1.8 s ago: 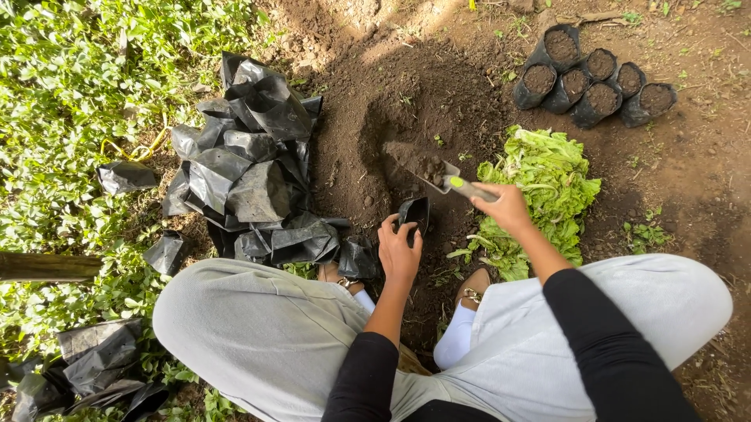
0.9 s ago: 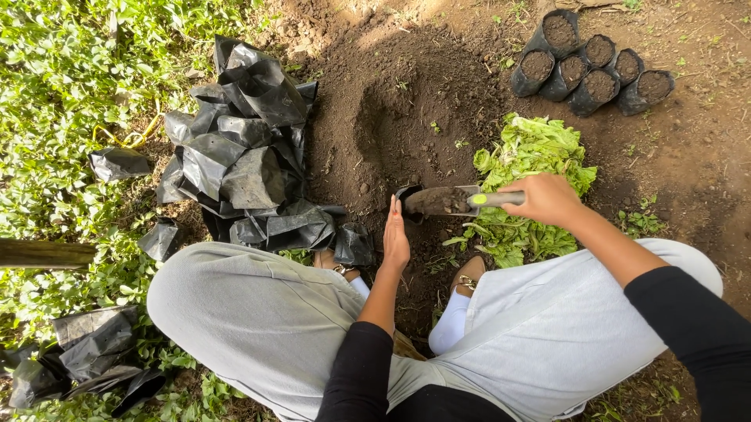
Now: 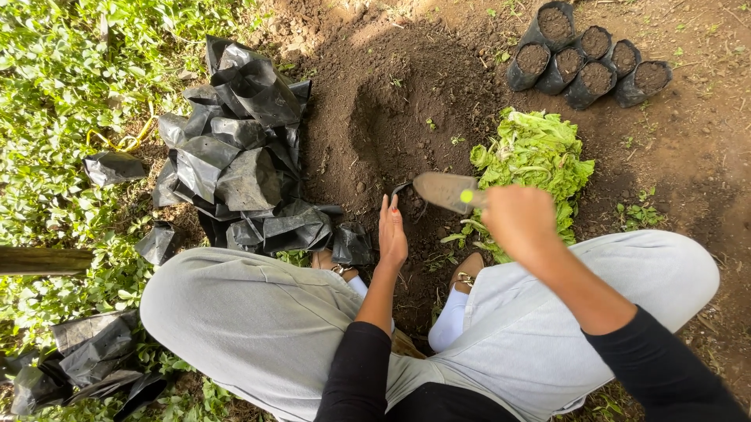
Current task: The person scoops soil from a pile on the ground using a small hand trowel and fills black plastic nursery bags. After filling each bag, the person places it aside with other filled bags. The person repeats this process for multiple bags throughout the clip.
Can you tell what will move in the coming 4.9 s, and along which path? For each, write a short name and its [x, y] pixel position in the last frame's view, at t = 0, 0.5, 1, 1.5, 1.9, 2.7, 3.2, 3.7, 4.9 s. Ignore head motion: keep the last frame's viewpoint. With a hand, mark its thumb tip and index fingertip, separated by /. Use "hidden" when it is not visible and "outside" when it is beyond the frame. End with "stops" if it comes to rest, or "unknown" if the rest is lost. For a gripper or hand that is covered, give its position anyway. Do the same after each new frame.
hand trowel with grey and green handle: [455, 193] [448, 181] [432, 174] [437, 150] [458, 154] [454, 195] [459, 189] [459, 161] [433, 187]
left hand: [393, 207]/[396, 194] [373, 216]/[372, 207] [368, 217]/[367, 210] [375, 216]/[371, 210] [386, 211]/[379, 207] [392, 210]/[391, 216] stops
right hand: [490, 211]/[496, 215] [461, 206]/[471, 198] [442, 195]/[449, 188] [460, 181]/[465, 168] [498, 169]/[496, 155] [495, 196]/[493, 187] [494, 200]/[504, 193] [487, 189]/[496, 179] [424, 210]/[426, 221]

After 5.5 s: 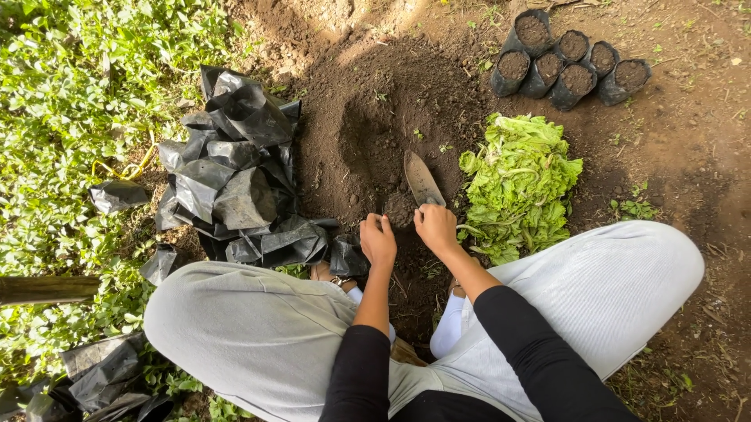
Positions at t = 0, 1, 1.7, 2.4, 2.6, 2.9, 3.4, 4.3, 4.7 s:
black plastic nursery bag: [400, 211] [400, 213] [400, 211] [399, 217] [399, 215] [400, 217] [509, 100] [610, 99] [613, 90]
left hand: [382, 218]/[384, 224] [385, 221]/[387, 227] [384, 220]/[385, 226] [382, 224]/[382, 229] [379, 221]/[382, 231] [368, 221]/[377, 227] [366, 219]/[377, 219] [370, 227]/[385, 230] [375, 229]/[389, 233]
right hand: [419, 210]/[425, 227] [421, 205]/[420, 205] [419, 213]/[421, 209] [416, 216]/[418, 213] [410, 215]/[413, 208] [417, 211]/[415, 208] [529, 112]/[522, 110] [606, 128]/[601, 135] [600, 116]/[604, 117]

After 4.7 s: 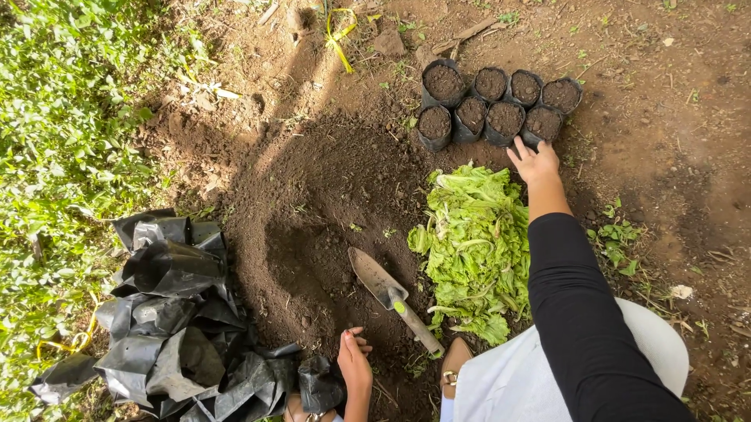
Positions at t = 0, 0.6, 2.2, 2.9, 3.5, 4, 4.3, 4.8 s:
black plastic nursery bag: [320, 384] [320, 384] [320, 384] [320, 384] [320, 384] [323, 351] [329, 315] [338, 342]
left hand: [345, 334]/[363, 330] [345, 333]/[364, 328] [351, 333]/[368, 326] [290, 328]/[264, 325] [305, 333]/[279, 314] [323, 325]/[322, 328] [324, 309]/[320, 307] [357, 327]/[322, 314]
right hand: [540, 148]/[546, 145] [544, 154]/[547, 154] [543, 165]/[553, 157] [378, 326]/[367, 307] [370, 326]/[362, 314] [374, 330]/[367, 319] [351, 327]/[359, 303] [372, 307]/[376, 306]

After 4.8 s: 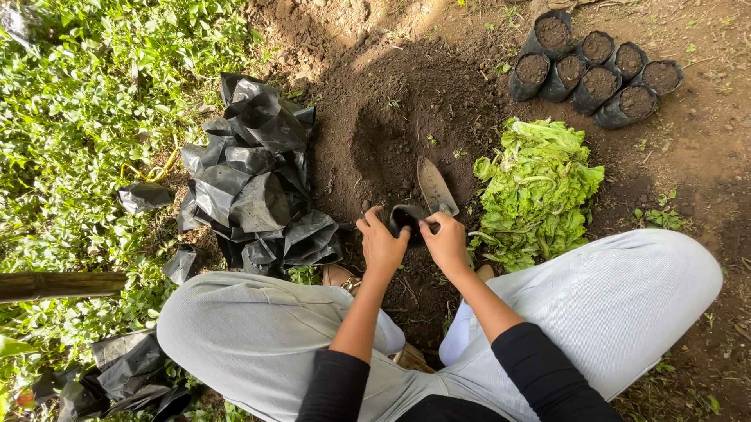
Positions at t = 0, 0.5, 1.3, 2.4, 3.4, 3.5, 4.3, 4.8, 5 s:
hand trowel with grey and green handle: [440, 198] [440, 198] [427, 203] [474, 215] [449, 204] [442, 197] [436, 174] [453, 188] [451, 203]
black plastic nursery bag: [406, 223] [421, 226] [362, 194] [391, 203] [393, 205] [393, 204] [384, 204] stops
left hand: [411, 229]/[380, 211] [410, 242]/[409, 219] [350, 206]/[338, 185] [375, 218]/[367, 200] [383, 220]/[376, 205] [382, 220]/[375, 206] [377, 216]/[369, 213] [377, 216]/[374, 217] [377, 215]/[375, 217]
right hand: [424, 221]/[426, 223] [429, 227]/[441, 217] [441, 228]/[446, 228] [493, 242]/[496, 225] [465, 229]/[467, 216] [451, 223]/[455, 209] [462, 205]/[463, 185] [504, 202]/[489, 183] [498, 213]/[481, 194]

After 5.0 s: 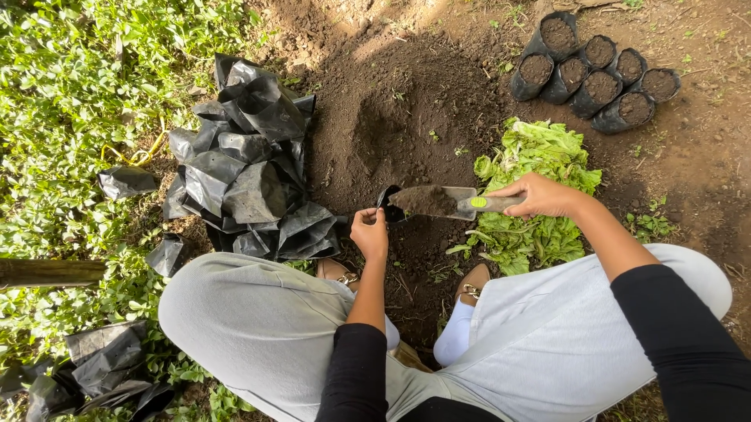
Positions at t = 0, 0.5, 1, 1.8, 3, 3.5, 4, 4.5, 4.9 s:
hand trowel with grey and green handle: [462, 203] [427, 203] [448, 192] [430, 188] [453, 199] [442, 204] [436, 194] [402, 165] [412, 172]
right hand: [506, 215]/[488, 195] [459, 211]/[458, 211] [490, 214]/[483, 202] [440, 208]/[443, 197] [494, 214]/[484, 194] [468, 214]/[473, 212] [470, 214]/[469, 209] [409, 205]/[419, 201] [418, 210]/[425, 207]

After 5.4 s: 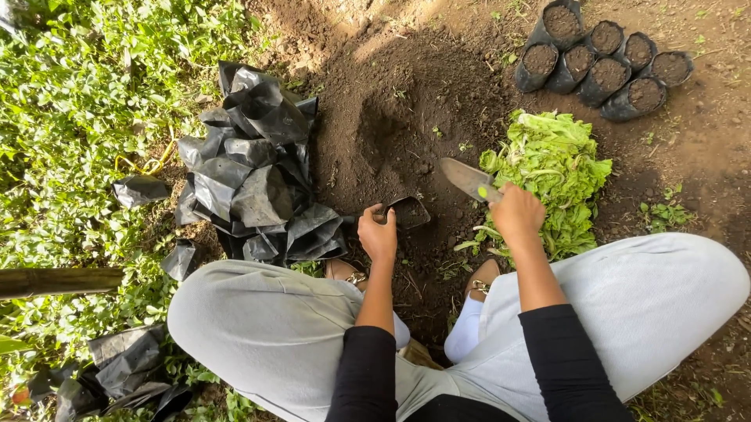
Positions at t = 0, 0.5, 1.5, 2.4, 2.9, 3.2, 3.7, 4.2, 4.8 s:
hand trowel with grey and green handle: [476, 186] [449, 190] [447, 166] [447, 204] [450, 207] [448, 208] [455, 202] [429, 188] [441, 168]
right hand: [492, 207]/[501, 196] [462, 202]/[470, 195] [484, 180]/[484, 170] [475, 213]/[481, 196] [483, 212]/[490, 214] [480, 221]/[485, 209] [482, 220]/[492, 216] [442, 204]/[450, 200] [469, 187]/[474, 181]

